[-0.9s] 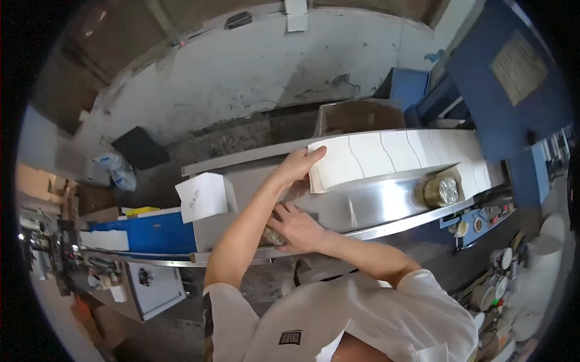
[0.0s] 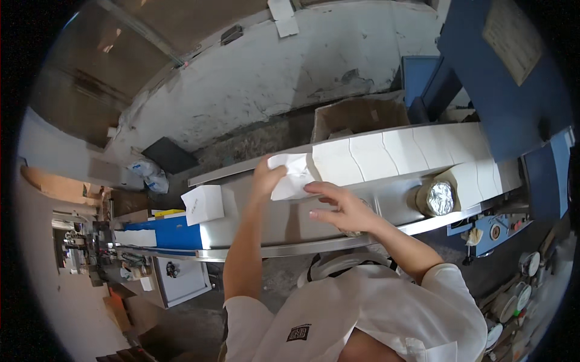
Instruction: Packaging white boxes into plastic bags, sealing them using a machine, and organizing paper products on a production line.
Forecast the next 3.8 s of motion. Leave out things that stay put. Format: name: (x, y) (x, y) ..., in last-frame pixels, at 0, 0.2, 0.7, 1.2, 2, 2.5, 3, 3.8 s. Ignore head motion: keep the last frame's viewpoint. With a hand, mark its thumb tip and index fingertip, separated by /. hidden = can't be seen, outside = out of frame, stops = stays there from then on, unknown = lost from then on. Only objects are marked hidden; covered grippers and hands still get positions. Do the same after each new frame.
white paper napkin stack: (292, 176) (265, 187) (228, 199) (220, 199) stops
white paper napkin stack: (336, 162) (336, 162) (336, 162) (333, 160) (341, 158) (278, 190) (254, 191) (248, 193)
left hand: (285, 170)/(276, 157) (244, 189)/(245, 175) (267, 206)/(265, 193) (339, 160)/(323, 156) (349, 162)/(325, 150) (263, 189)/(264, 180) (291, 200)/(287, 188) (367, 155)/(346, 145)
right hand: (318, 219)/(311, 193) (315, 205)/(312, 184) (320, 202)/(320, 179) (348, 215)/(340, 190) (361, 211)/(352, 187) (353, 199)/(348, 178) (356, 200)/(352, 178) (399, 198)/(391, 176)

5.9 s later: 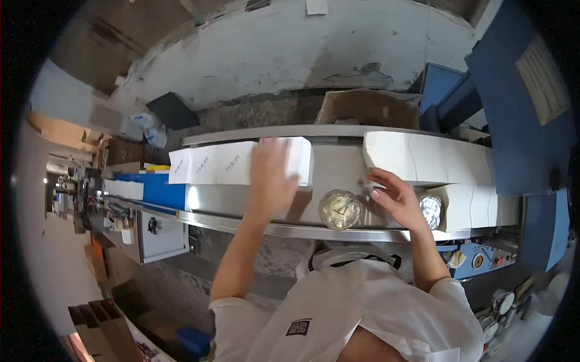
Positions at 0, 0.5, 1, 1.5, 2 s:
white paper napkin stack: (386, 154) (386, 154) (403, 154) (312, 138) (237, 154)
left hand: (296, 176)/(289, 141) (343, 171)/(324, 139) (401, 150)/(370, 120) (283, 139)/(286, 118) (214, 151)/(205, 141)
right hand: (376, 194)/(375, 172) (375, 198)/(373, 175) (413, 204)/(411, 180) (413, 189)/(412, 167) (405, 191)/(407, 171)

